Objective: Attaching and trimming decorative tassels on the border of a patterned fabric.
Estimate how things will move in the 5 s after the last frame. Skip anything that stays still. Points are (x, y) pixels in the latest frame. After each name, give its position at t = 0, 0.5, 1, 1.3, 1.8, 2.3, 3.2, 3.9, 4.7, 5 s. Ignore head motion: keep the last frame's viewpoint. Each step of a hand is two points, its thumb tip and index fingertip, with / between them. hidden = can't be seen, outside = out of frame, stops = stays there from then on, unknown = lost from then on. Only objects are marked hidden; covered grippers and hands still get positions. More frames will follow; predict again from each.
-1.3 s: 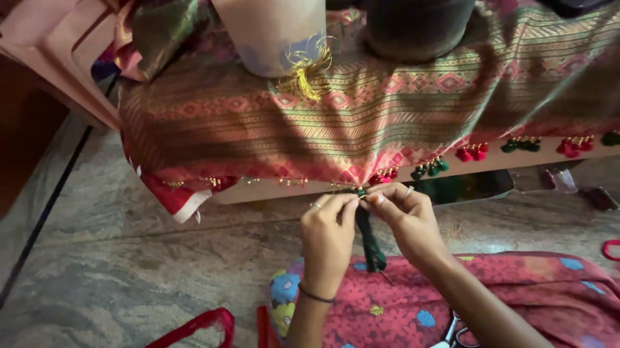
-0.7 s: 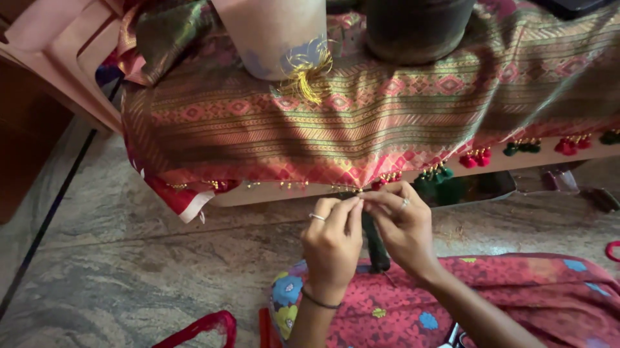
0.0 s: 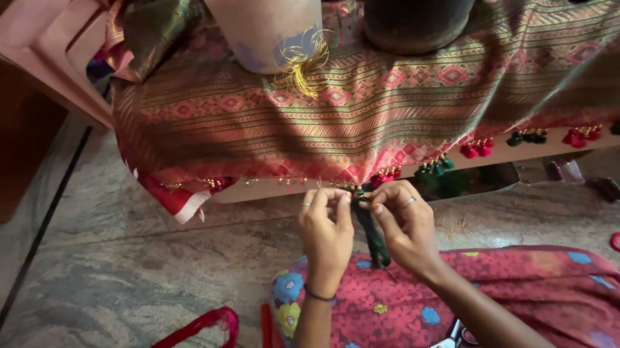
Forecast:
dark green thread bundle: (371, 232) (374, 232) (379, 234) (381, 224) (380, 224) (380, 221) (381, 231) stops
black-handled scissors: (452, 339) (452, 339) (452, 339) (452, 339) (452, 339) (452, 339) (452, 339) outside outside (463, 332)
short gold thread: (358, 199) (370, 197) (368, 196) (371, 192) (367, 190) (376, 184) hidden (348, 192) (340, 193) (347, 198)
left hand: (346, 195)/(344, 197) (366, 200)/(363, 195) (367, 199)/(362, 195) (364, 193)/(364, 190) (361, 191)/(361, 190) (349, 188)/(363, 199) (364, 195)/(348, 183) (344, 197)/(341, 198) (337, 200)/(339, 201) (340, 204)/(345, 205)
right hand: (379, 203)/(378, 203) (378, 194)/(377, 185) (378, 196)/(377, 188) (378, 199)/(379, 193) (376, 195)/(372, 191) (392, 172)/(389, 172) (446, 325)/(450, 319) (463, 347)/(460, 335) outside/(475, 339) (510, 338)/(492, 324)

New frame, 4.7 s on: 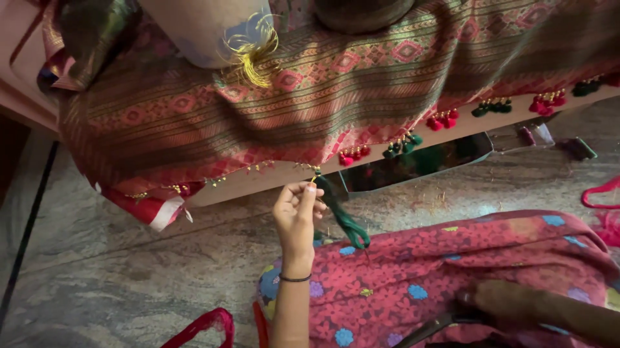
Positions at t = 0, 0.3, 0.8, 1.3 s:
black-handled scissors: (441, 322) (442, 301) (416, 238) (416, 234)
short gold thread: (313, 180) (320, 183) (323, 184) (326, 184)
left hand: (311, 187)/(314, 188) (314, 191)/(319, 191) (318, 190)/(321, 192) (324, 187)/(325, 188)
right hand: (481, 320)/(465, 305) (494, 301)/(476, 290) (446, 281)/(460, 279) (441, 272)/(460, 275)

